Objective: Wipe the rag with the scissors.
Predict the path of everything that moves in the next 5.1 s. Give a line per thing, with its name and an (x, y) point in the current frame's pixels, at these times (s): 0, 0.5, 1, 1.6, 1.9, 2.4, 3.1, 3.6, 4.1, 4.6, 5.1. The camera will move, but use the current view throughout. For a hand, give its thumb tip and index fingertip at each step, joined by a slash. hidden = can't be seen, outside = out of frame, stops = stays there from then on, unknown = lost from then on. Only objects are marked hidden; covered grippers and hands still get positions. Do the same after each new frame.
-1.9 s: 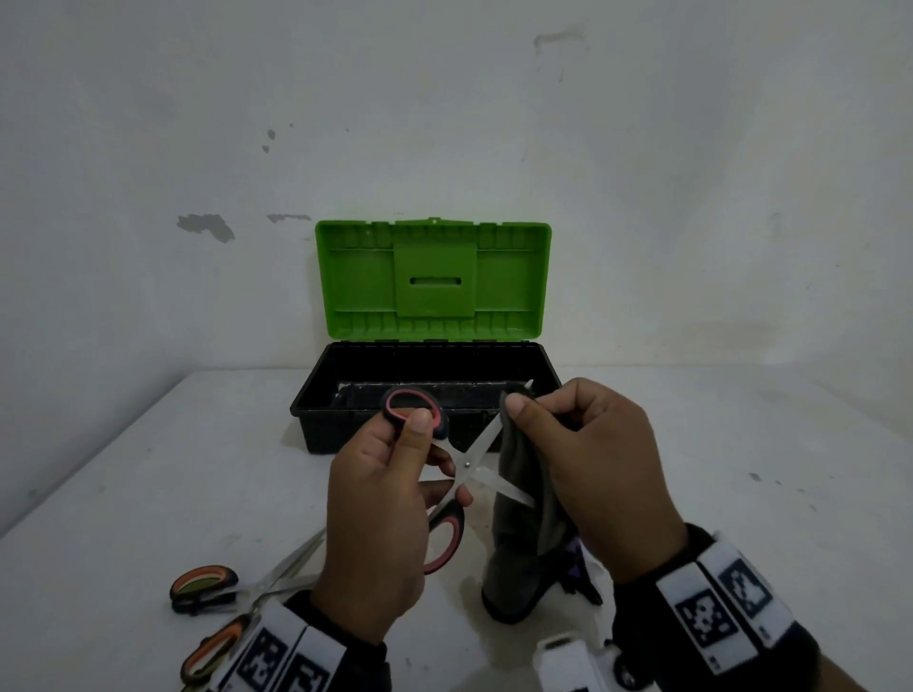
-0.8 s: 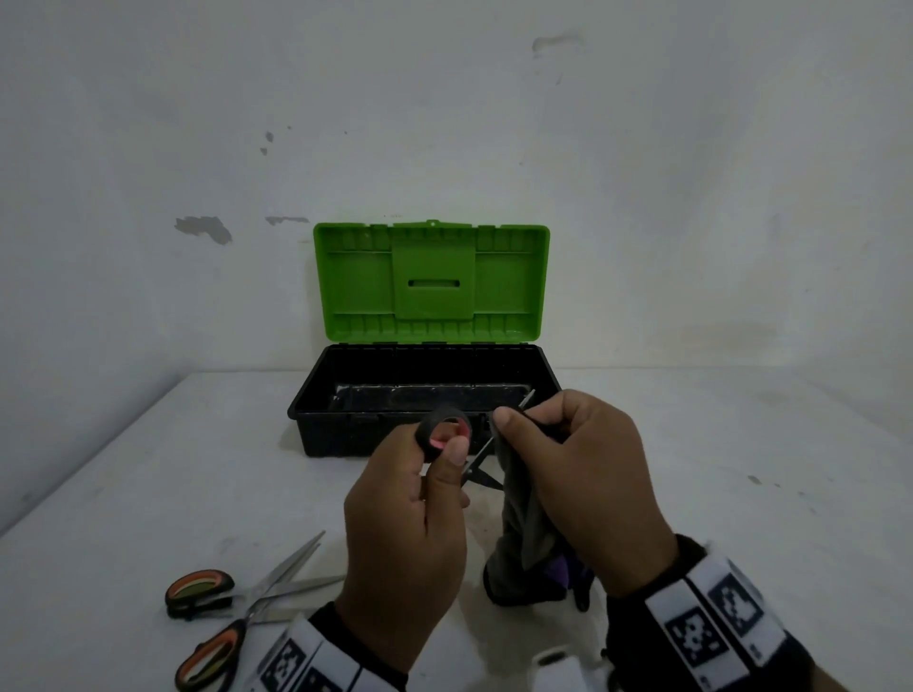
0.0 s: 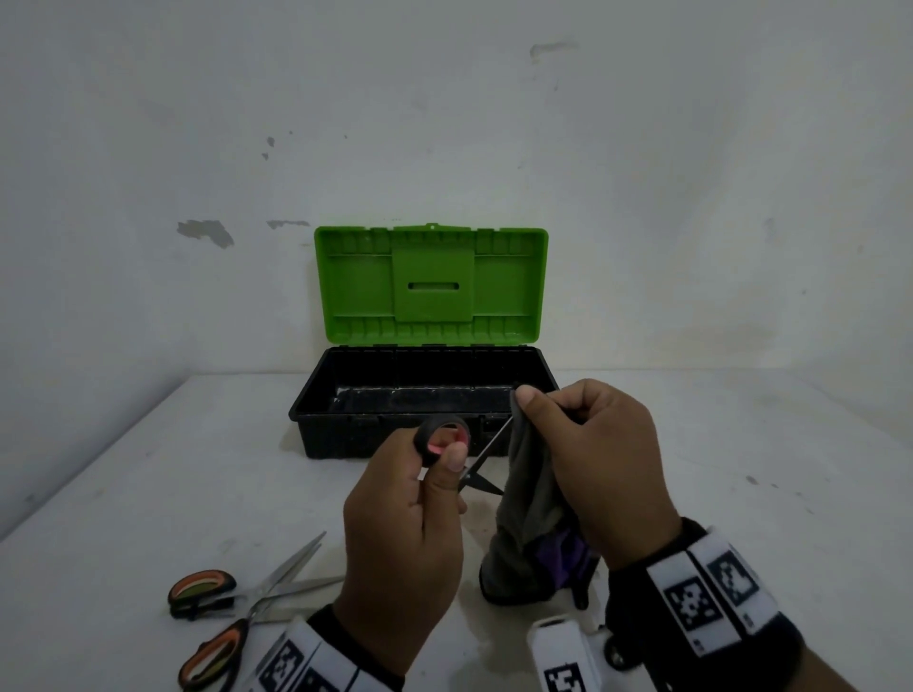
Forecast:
scissors with red and black handles: (469, 474) (460, 463) (461, 466) (464, 473) (461, 470) (460, 464) (465, 465) (464, 462) (475, 440) (468, 451) (461, 438)
grey and purple rag: (536, 517) (549, 497) (536, 534) (518, 547) (514, 540) (527, 531) (532, 520) (554, 491) (537, 529) (541, 560) (541, 587)
left hand: (455, 450)/(463, 446) (437, 426)/(450, 436) (421, 416)/(449, 430) (430, 418)/(455, 434) (432, 413)/(455, 431) (434, 409)/(454, 420) (437, 410)/(457, 424) (431, 403)/(455, 420) (479, 429)/(475, 434) (503, 475)/(484, 423) (476, 442)/(459, 458)
right hand: (526, 383)/(541, 417) (554, 360)/(565, 398) (498, 459)/(513, 457) (484, 444)/(508, 460) (493, 427)/(514, 451) (511, 402)/(528, 426) (522, 395)/(536, 421) (557, 370)/(566, 397) (501, 408)/(501, 471) (504, 442)/(491, 473) (518, 452)/(534, 503)

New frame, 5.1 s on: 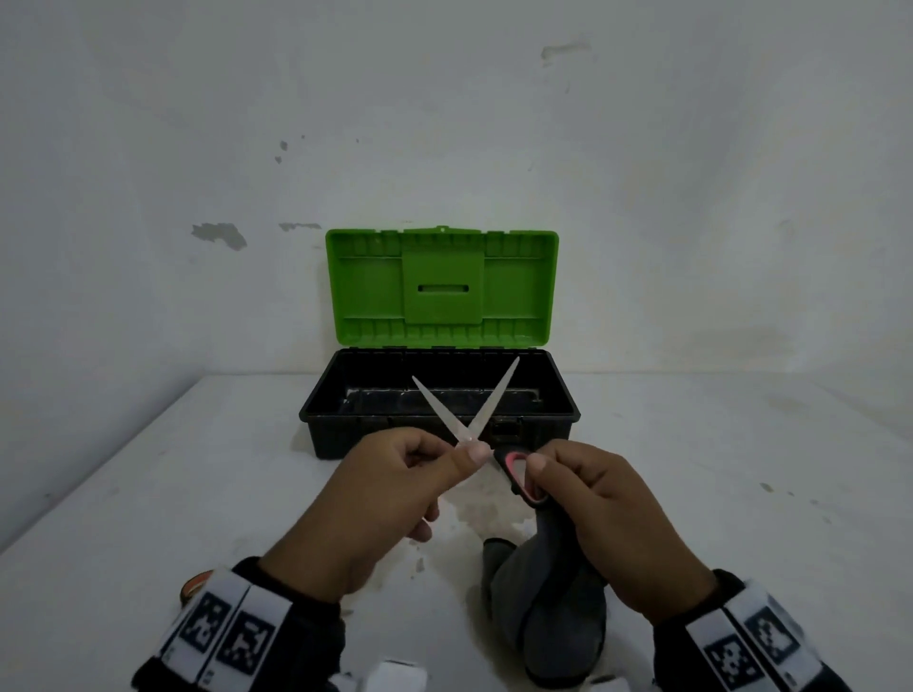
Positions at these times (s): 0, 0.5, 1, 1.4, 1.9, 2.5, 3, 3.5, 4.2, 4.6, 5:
grey and purple rag: (551, 592) (572, 557) (530, 558) (519, 548) (521, 540) (528, 551) (548, 526) (560, 512) (529, 540) (537, 538) (552, 527)
left hand: (486, 445)/(468, 461) (508, 466)/(448, 483) (513, 471)/(451, 489) (511, 471)/(449, 489) (511, 474)/(443, 492) (511, 479)/(438, 497) (512, 480)/(439, 500) (513, 483)/(443, 503) (496, 487)/(444, 490) (490, 477)/(435, 496) (491, 466)/(432, 493)
right hand: (528, 455)/(543, 508) (584, 435)/(568, 431) (499, 453)/(496, 444) (488, 442)/(492, 465) (502, 421)/(518, 460) (508, 416)/(527, 458) (533, 393)/(557, 444) (546, 381)/(573, 439) (485, 419)/(512, 466) (509, 402)/(542, 452) (530, 391)/(567, 451)

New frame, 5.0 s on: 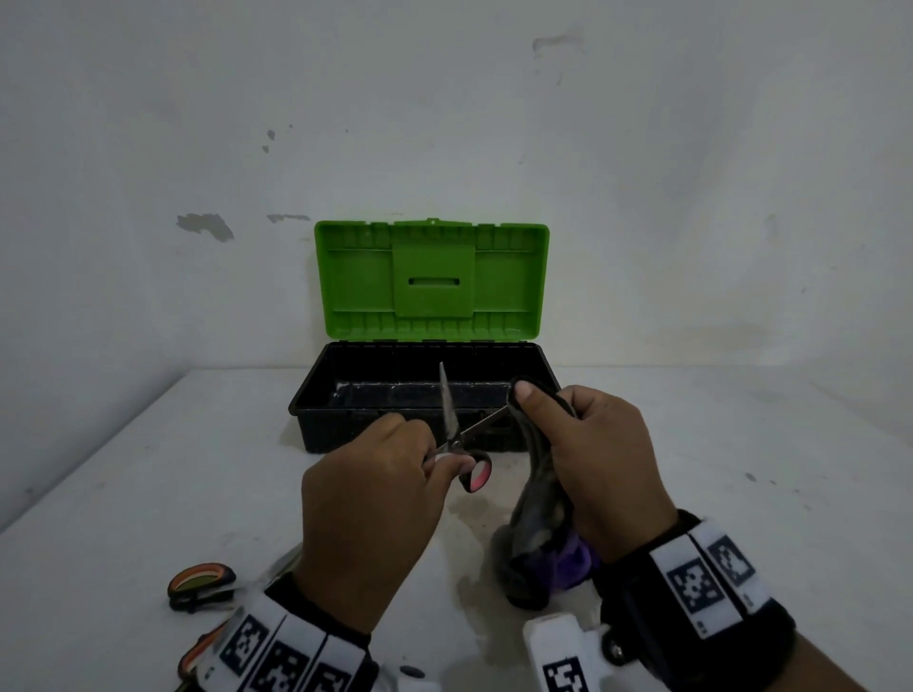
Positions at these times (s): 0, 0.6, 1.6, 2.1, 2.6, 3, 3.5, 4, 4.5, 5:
scissors with red and black handles: (454, 441) (450, 440) (463, 446) (463, 448) (468, 454) (465, 467) (459, 473) (453, 490) (456, 463) (453, 465)
grey and purple rag: (542, 517) (551, 499) (533, 540) (540, 530) (536, 535) (575, 495) (631, 518) (567, 490) (534, 532) (505, 546)
left hand: (481, 456)/(423, 484) (485, 472)/(421, 487) (496, 465)/(439, 493) (496, 464)/(435, 492) (497, 469)/(438, 497) (497, 497)/(438, 512) (426, 481)/(429, 492) (415, 427)/(440, 460) (417, 399)/(438, 431) (420, 404)/(443, 438)
right hand: (521, 383)/(556, 442) (543, 363)/(576, 423) (495, 413)/(520, 454) (519, 391)/(547, 439) (523, 406)/(537, 443) (584, 359)/(579, 411) (647, 391)/(640, 424) (557, 384)/(544, 410) (502, 438)/(503, 433) (466, 472)/(480, 477)

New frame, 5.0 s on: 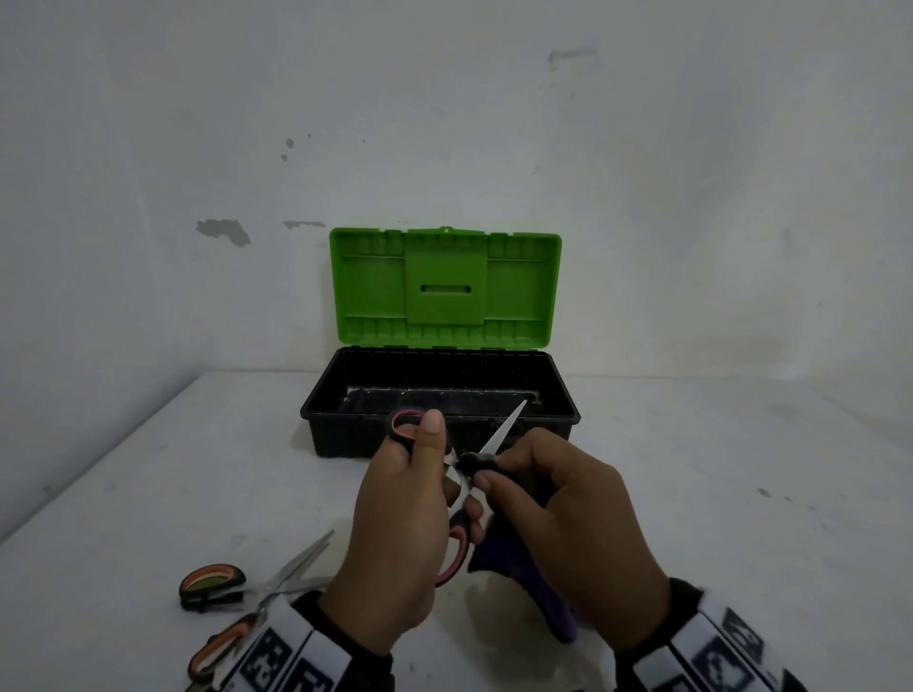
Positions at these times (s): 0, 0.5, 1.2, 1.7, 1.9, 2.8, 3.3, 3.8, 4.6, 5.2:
scissors with red and black handles: (465, 474) (471, 471) (462, 478) (464, 488) (465, 488) (477, 455) (480, 459) (472, 459) (424, 438) (456, 466)
grey and purple rag: (516, 556) (532, 558) (541, 556) (544, 532) (531, 551) (518, 568) (524, 552) (522, 546) (541, 524) (519, 558)
left hand: (433, 411)/(455, 446) (440, 403)/(451, 454) (428, 415)/(449, 450) (430, 420)/(440, 468) (433, 420)/(446, 463) (480, 450)/(469, 470) (475, 454)/(464, 471) (459, 455)/(448, 473) (394, 375)/(408, 416) (437, 396)/(449, 432)
right hand: (478, 481)/(491, 486) (499, 438)/(517, 452) (500, 432)/(521, 451) (528, 411)/(546, 434) (514, 428)/(532, 450) (485, 439)/(500, 458) (499, 428)/(517, 446) (500, 420)/(518, 446) (515, 420)/(534, 427) (476, 457)/(497, 461)

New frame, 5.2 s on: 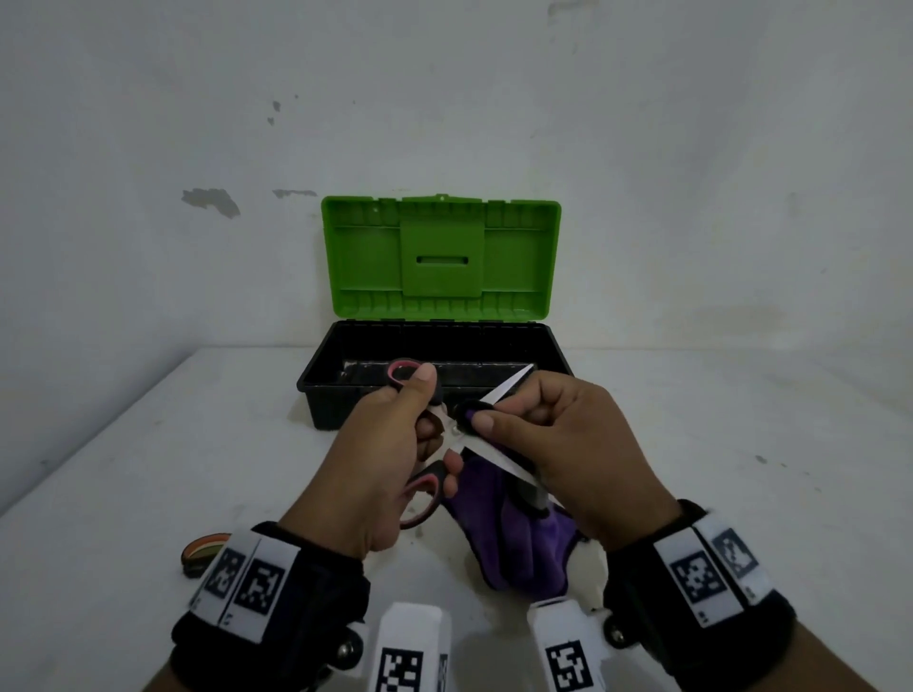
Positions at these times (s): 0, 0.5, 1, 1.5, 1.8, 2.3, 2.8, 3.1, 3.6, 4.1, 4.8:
scissors with red and black handles: (455, 432) (455, 440) (451, 443) (452, 445) (456, 444) (462, 474) (463, 472) (474, 480) (483, 460) (491, 485) (494, 449)
grey and purple rag: (519, 521) (517, 506) (517, 501) (526, 512) (530, 512) (563, 475) (516, 503) (522, 508) (526, 531) (564, 533) (568, 531)
left hand: (434, 362)/(448, 399) (434, 374)/(445, 410) (435, 378)/(441, 412) (436, 375)/(440, 413) (441, 376)/(447, 415) (454, 404)/(447, 449) (456, 403)/(465, 447) (474, 407)/(473, 453) (511, 415)/(503, 448) (499, 409)/(496, 444) (463, 382)/(482, 420)
right hand: (475, 423)/(497, 426) (499, 403)/(520, 418) (509, 399)/(529, 416) (501, 410)/(520, 427) (506, 408)/(526, 426) (586, 367)/(598, 389) (510, 441)/(522, 419) (525, 458)/(534, 452) (505, 487)/(503, 495) (542, 477)/(544, 498) (560, 419)/(548, 466)

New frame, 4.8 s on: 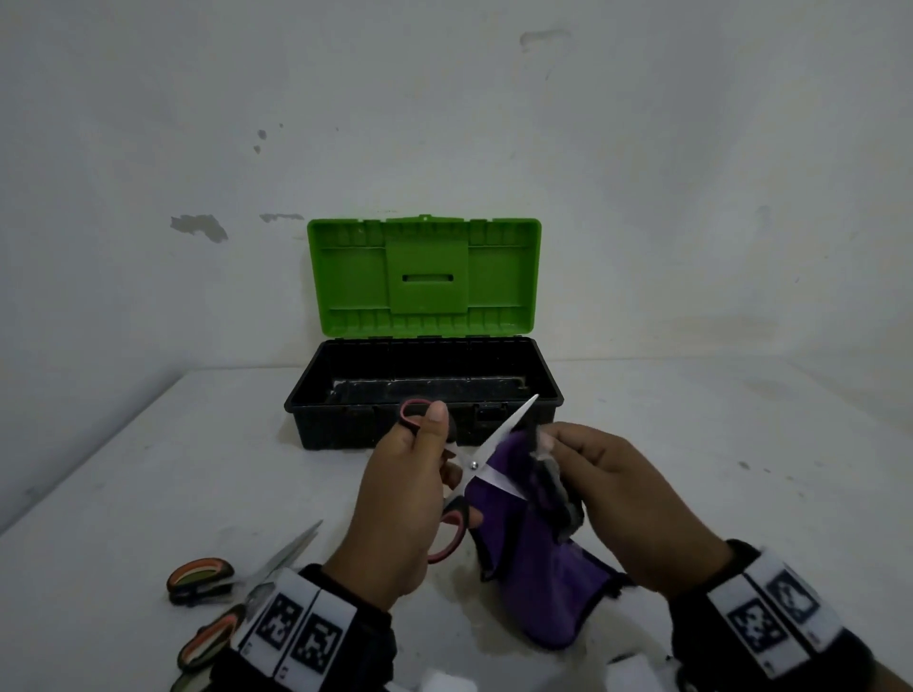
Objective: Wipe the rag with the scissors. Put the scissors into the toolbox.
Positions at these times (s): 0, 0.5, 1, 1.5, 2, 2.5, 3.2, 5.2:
scissors with red and black handles: (474, 465) (474, 457) (474, 456) (438, 432) (440, 426) (463, 408) (477, 399) hidden
grey and purple rag: (539, 545) (532, 563) (541, 559) (579, 544) (594, 564) (572, 574) (572, 574) hidden
left hand: (442, 400)/(461, 437) (447, 395)/(464, 439) (430, 397)/(451, 435) (388, 380)/(414, 414) (390, 389)/(413, 411) (408, 379)/(439, 400) (445, 439)/(451, 437) unknown
right hand: (535, 434)/(524, 481) (482, 477)/(518, 465) (495, 472)/(524, 472) (572, 456)/(599, 459) (578, 491)/(583, 486) (488, 443)/(481, 470) (488, 441)/(483, 449) unknown

